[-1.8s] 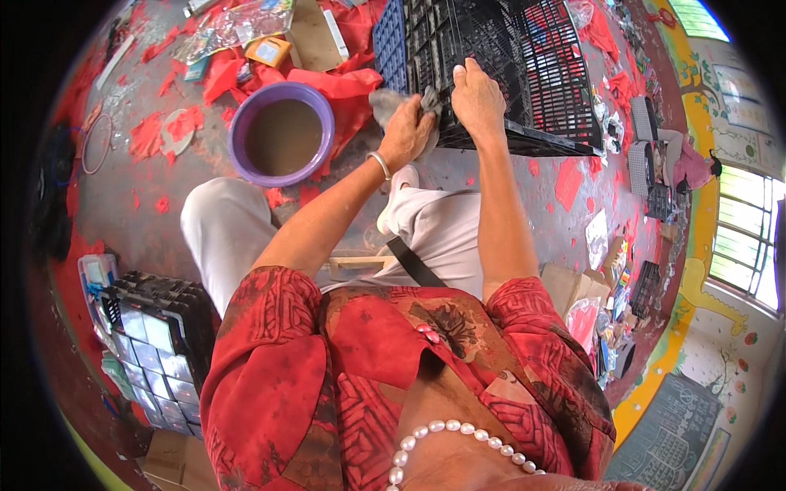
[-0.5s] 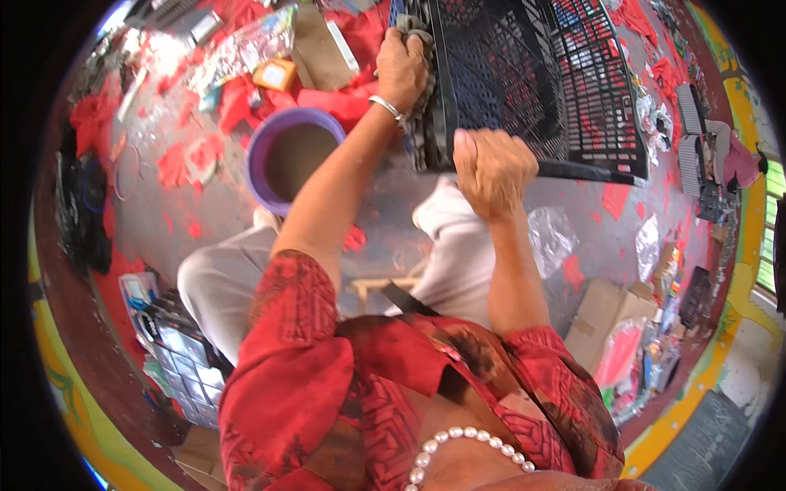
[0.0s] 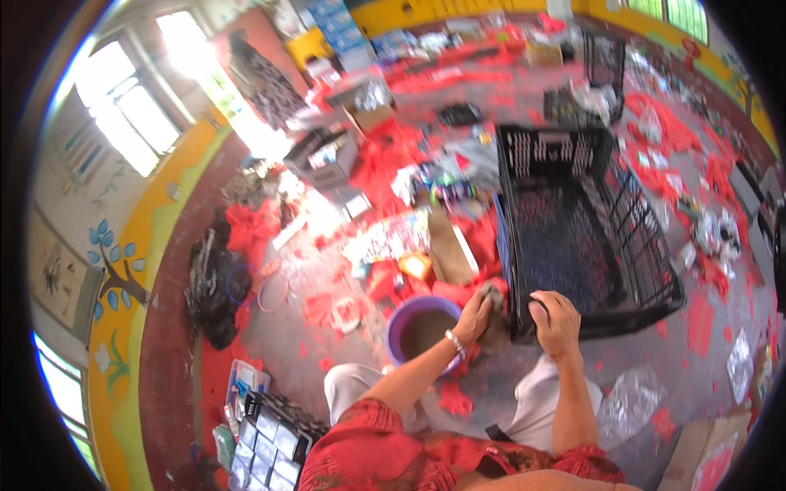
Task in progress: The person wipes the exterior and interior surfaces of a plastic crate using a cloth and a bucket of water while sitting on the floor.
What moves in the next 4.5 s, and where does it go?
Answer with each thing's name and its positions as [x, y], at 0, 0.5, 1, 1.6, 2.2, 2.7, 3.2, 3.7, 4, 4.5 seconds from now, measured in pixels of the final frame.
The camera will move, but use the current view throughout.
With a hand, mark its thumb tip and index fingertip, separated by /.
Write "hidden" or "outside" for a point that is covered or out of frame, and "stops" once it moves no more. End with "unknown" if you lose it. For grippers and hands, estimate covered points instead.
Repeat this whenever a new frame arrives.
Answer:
black plastic crate: [580, 233] [582, 233] [582, 233] [582, 233] [561, 280] [576, 289] [589, 290] [589, 290] [574, 298] [597, 276]
grey cloth: [496, 313] [454, 318] [485, 298] [507, 263] [501, 323] [501, 316] [467, 338] [529, 360] [635, 343] [632, 354]
left hand: [493, 295]/[498, 286] [444, 292]/[447, 278] [472, 280]/[479, 272] [506, 255]/[505, 246] [494, 308]/[494, 302] [497, 304]/[497, 302] [470, 331]/[472, 304] [442, 358]/[456, 324] [502, 357]/[504, 316] [562, 286]/[551, 275]
right hand: [540, 304]/[547, 295] outside/[702, 415] [578, 349]/[589, 311] [589, 272]/[586, 269] [541, 280]/[543, 294] [547, 278]/[547, 284] [444, 384]/[470, 338] [550, 373]/[589, 320] [652, 356]/[668, 330] [642, 353]/[653, 339]

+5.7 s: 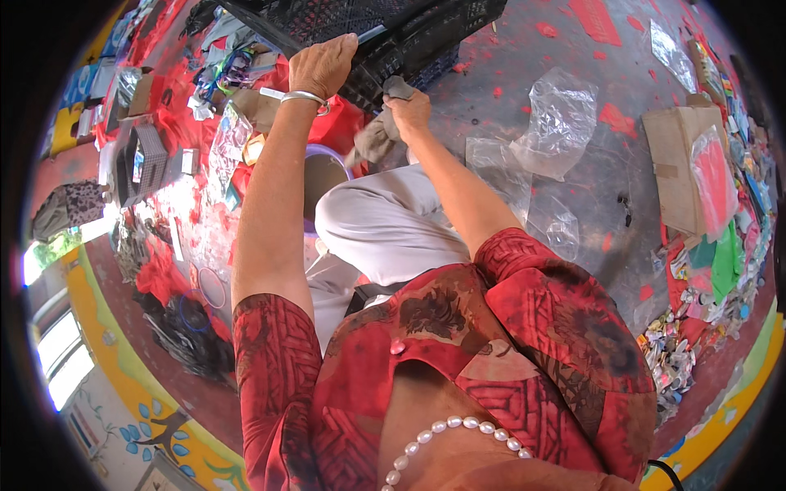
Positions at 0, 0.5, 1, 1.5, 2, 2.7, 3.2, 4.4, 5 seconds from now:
black plastic crate: [368, 27] outside outside outside outside [287, 7] [373, 6] [281, 12] [353, 64]
grey cloth: [381, 125] [382, 82] [492, 12] outside [391, 122] [366, 128] [486, 71] [424, 140] [417, 121]
left hand: [353, 45]/[354, 41] [361, 37]/[356, 37] [365, 28]/[359, 33] [359, 39]/[359, 40] [341, 92]/[337, 96] [336, 94]/[334, 90] [355, 37]/[351, 41] [335, 94]/[333, 99] [325, 75]/[324, 75]
right hand: [387, 94]/[399, 91] [392, 101]/[388, 83] [498, 1]/outside [481, 2]/outside [399, 97]/[400, 68] [379, 145]/[356, 128] [484, 67]/[495, 55] [411, 117]/[429, 107] [408, 112]/[428, 98]

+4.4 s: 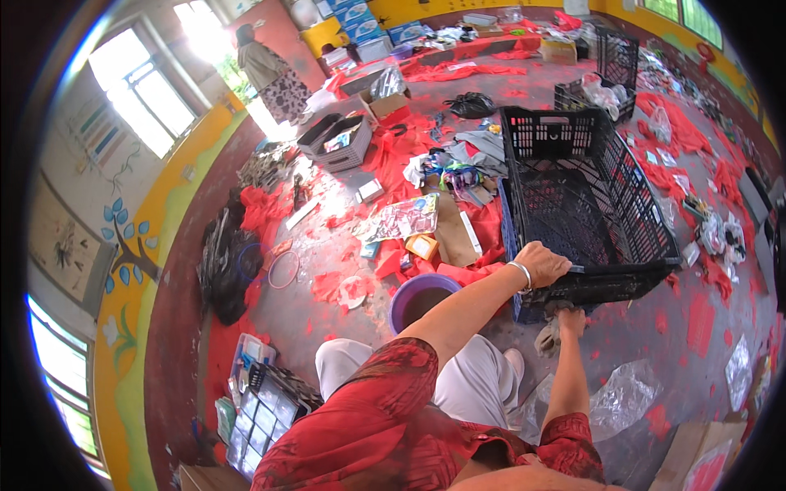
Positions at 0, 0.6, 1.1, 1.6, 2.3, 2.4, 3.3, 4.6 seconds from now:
black plastic crate: [581, 209] [570, 257] [580, 255] [595, 237] [585, 237] [593, 239] stops
grey cloth: [553, 327] [559, 313] [547, 319] [545, 277] [544, 295] [564, 282] [561, 288] [574, 290]
left hand: [560, 268]/[556, 268] [553, 248]/[552, 246] [576, 244]/[576, 240] [585, 241]/[576, 240] stops
right hand: [560, 308]/[571, 311] [560, 304]/[574, 306] [561, 301]/[564, 308] [548, 286]/[551, 282] [559, 282]/[560, 288] [557, 286]/[558, 289] [555, 298]/[564, 280] [571, 300]/[577, 287]

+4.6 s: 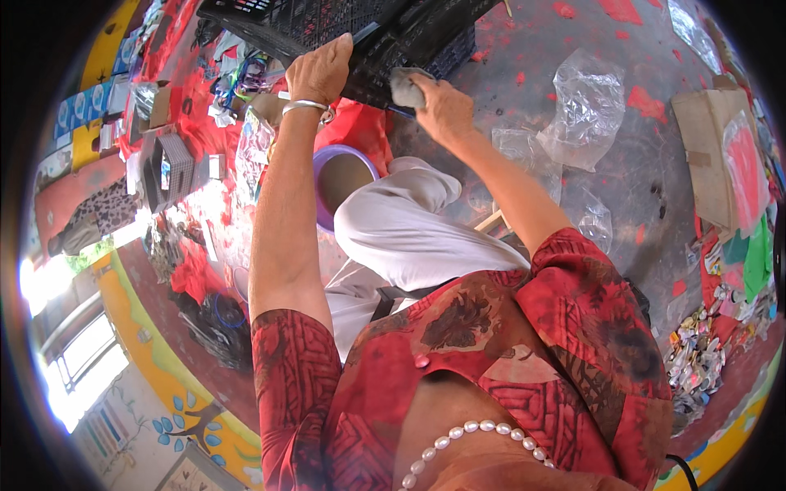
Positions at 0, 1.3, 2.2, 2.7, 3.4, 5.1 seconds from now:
black plastic crate: [356, 27] outside outside outside outside outside
grey cloth: [408, 87] [476, 34] [428, 72] outside outside hidden
left hand: [346, 40]/[345, 43] [347, 24]/[343, 33] [350, 23]/[346, 34] [355, 16]/[351, 31] [354, 15]/[350, 29] [346, 72]/[337, 44]
right hand: [417, 101]/[407, 82] [474, 48]/[481, 27] [430, 59]/[438, 51] outside outside unknown

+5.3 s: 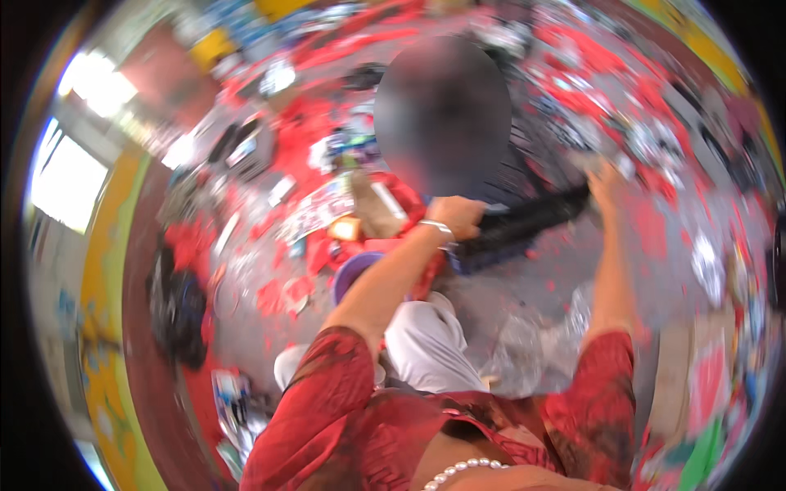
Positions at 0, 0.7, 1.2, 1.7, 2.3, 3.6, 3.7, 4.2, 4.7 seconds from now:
black plastic crate: [510, 184] [489, 184] [494, 176] [505, 197] [517, 198] [533, 178] [532, 173] [520, 176] [529, 176]
grey cloth: [587, 174] [595, 225] [451, 266] [584, 242] [537, 254] [624, 316] [623, 287] [561, 262] [606, 209]
left hand: [472, 228]/[477, 213] [458, 242]/[451, 216] [446, 249]/[446, 216] [462, 247]/[464, 228] [419, 197]/[415, 185] [507, 221]/[499, 208] [506, 218]/[498, 205] [499, 220]/[501, 206] [495, 220]/[502, 203]
right hand: [594, 171]/[605, 160] [598, 214]/[605, 197] [455, 269]/[454, 246] [593, 236]/[600, 222] [550, 236]/[553, 226] [641, 305]/[644, 300] [631, 280]/[637, 274] [570, 263]/[577, 254] [604, 223]/[614, 212]

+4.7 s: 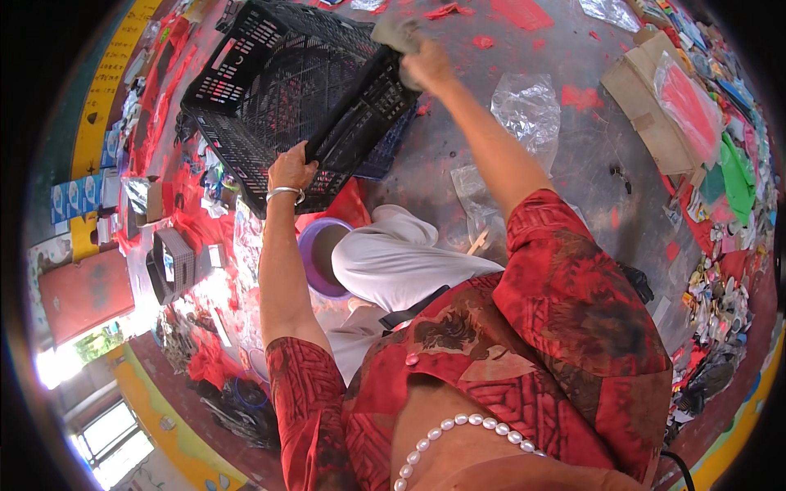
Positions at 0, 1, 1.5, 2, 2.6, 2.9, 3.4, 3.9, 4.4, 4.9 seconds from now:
black plastic crate: [301, 101] [296, 128] [294, 129] [298, 123] [297, 128] [299, 133] [290, 142] [299, 146] [299, 154] [259, 159]
grey cloth: [399, 43] [443, 124] [384, 158] [385, 135] [340, 148] [399, 161] [320, 185] [357, 162] [376, 179] [391, 163]
left hand: [315, 162]/[309, 142] [308, 171]/[298, 151] [308, 173]/[298, 152] [311, 168]/[302, 146] [313, 172]/[303, 148] [312, 166]/[301, 147] [301, 151]/[299, 158] [305, 151]/[302, 158] [296, 158]/[295, 162] [260, 209]/[223, 194]
right hand: [410, 55]/[410, 37] [449, 102]/[442, 94] [385, 135]/[380, 128] [381, 131]/[379, 113] [362, 150]/[345, 136] [404, 144]/[398, 132] [332, 191]/[319, 184] [354, 172]/[337, 161] [347, 184]/[332, 177] [409, 148]/[389, 131]

